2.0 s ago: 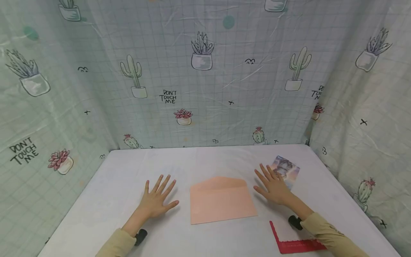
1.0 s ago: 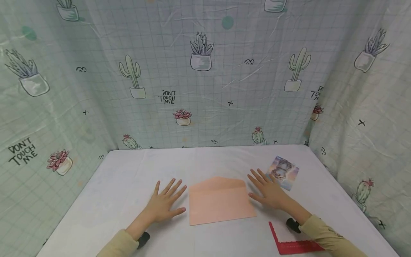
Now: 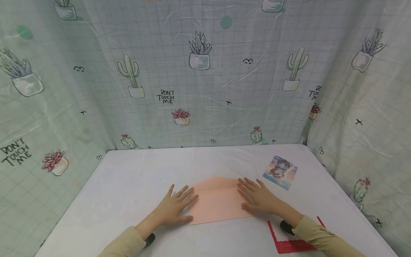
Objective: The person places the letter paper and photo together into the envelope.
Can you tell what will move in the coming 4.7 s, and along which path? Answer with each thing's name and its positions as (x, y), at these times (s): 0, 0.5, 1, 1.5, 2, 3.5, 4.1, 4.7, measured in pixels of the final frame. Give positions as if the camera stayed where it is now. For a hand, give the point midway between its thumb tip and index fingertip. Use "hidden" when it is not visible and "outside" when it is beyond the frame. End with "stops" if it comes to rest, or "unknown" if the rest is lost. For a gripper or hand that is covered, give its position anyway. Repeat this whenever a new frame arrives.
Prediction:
right hand: (239, 196) (237, 200) (237, 200) (237, 200) (237, 200) (262, 182) (274, 169) (280, 162)

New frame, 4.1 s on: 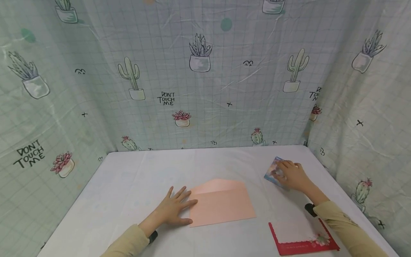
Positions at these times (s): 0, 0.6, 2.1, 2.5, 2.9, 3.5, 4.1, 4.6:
right hand: (275, 171) (281, 163) (283, 166) (284, 166) (285, 167) (287, 166) (294, 164) (300, 171)

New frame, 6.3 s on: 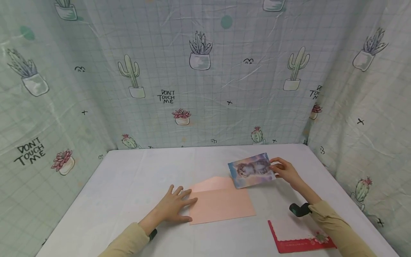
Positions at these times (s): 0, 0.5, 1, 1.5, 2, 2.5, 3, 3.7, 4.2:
cat photo: (252, 171) (247, 171) (241, 173) (237, 175) (234, 177) (229, 178) (222, 181) (218, 184) (218, 185)
right hand: (270, 165) (264, 162) (256, 162) (250, 164) (247, 165) (241, 169) (234, 172) (230, 171) (229, 173)

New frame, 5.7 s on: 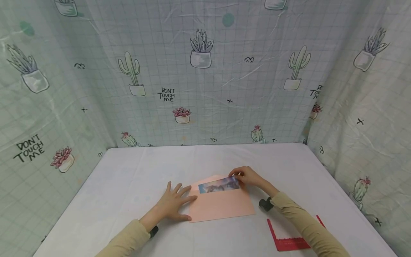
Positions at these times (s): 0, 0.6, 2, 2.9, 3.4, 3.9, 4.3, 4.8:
left hand: (192, 208) (193, 208) (192, 205) (193, 206) (194, 206) (196, 203) (197, 200) (196, 198)
right hand: (231, 178) (231, 181) (234, 187) stops

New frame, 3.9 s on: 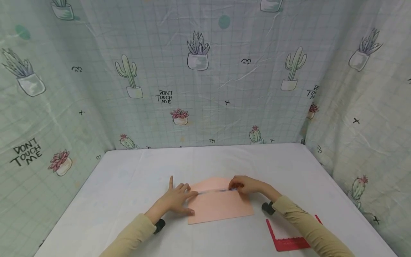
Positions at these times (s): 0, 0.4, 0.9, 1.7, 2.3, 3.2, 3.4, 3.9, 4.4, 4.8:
right hand: (234, 190) (233, 190) (233, 191) (232, 191) (232, 192) (243, 190) (250, 190) (269, 198) (284, 213) (291, 219)

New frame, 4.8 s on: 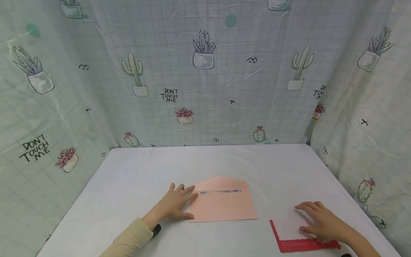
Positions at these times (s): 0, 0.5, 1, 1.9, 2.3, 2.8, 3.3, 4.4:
red-bordered letter paper: (304, 233) (304, 233) (304, 233) (304, 232) (306, 230) (303, 228) hidden (294, 208)
right hand: (295, 221) (302, 227) (307, 231) (309, 229) (312, 222) (314, 213) unknown

